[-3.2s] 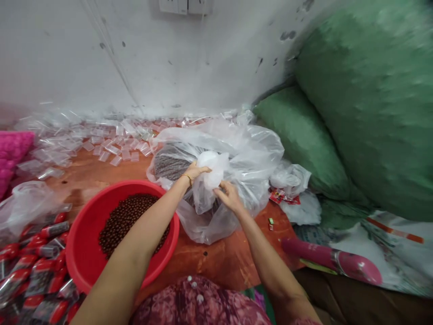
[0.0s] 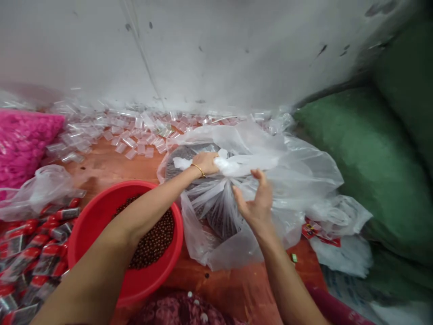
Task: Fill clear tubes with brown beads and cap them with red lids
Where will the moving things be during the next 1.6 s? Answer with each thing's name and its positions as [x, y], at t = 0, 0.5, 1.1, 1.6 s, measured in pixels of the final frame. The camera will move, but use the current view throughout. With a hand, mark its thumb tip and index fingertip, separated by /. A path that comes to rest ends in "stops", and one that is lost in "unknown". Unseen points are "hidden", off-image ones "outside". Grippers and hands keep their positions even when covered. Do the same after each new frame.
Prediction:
clear plastic bag of brown beads: [215, 188] [216, 197] stops
left hand: [216, 166]/[217, 161] [228, 168]/[227, 168] [225, 172]/[232, 158] [221, 173]/[221, 167]
right hand: [241, 182]/[247, 171] [228, 171]/[230, 172] [240, 197]/[245, 200] [226, 180]/[224, 181]

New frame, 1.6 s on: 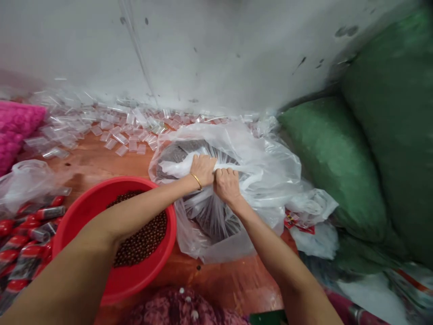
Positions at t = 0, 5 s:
clear plastic bag of brown beads: [210, 190] [195, 265]
left hand: [215, 169]/[214, 163] outside
right hand: [219, 175]/[217, 176] [235, 160]/[231, 142]

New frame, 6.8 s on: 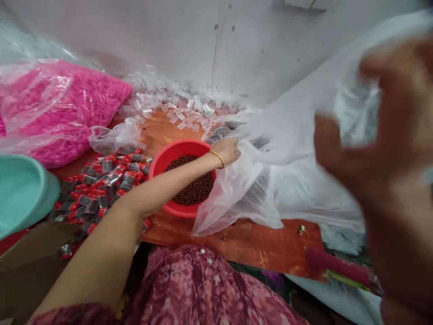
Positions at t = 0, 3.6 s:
clear plastic bag of brown beads: [260, 162] [296, 127]
red plastic basin: [184, 179] [198, 202]
left hand: [237, 150]/[238, 148] [238, 34]/[238, 49]

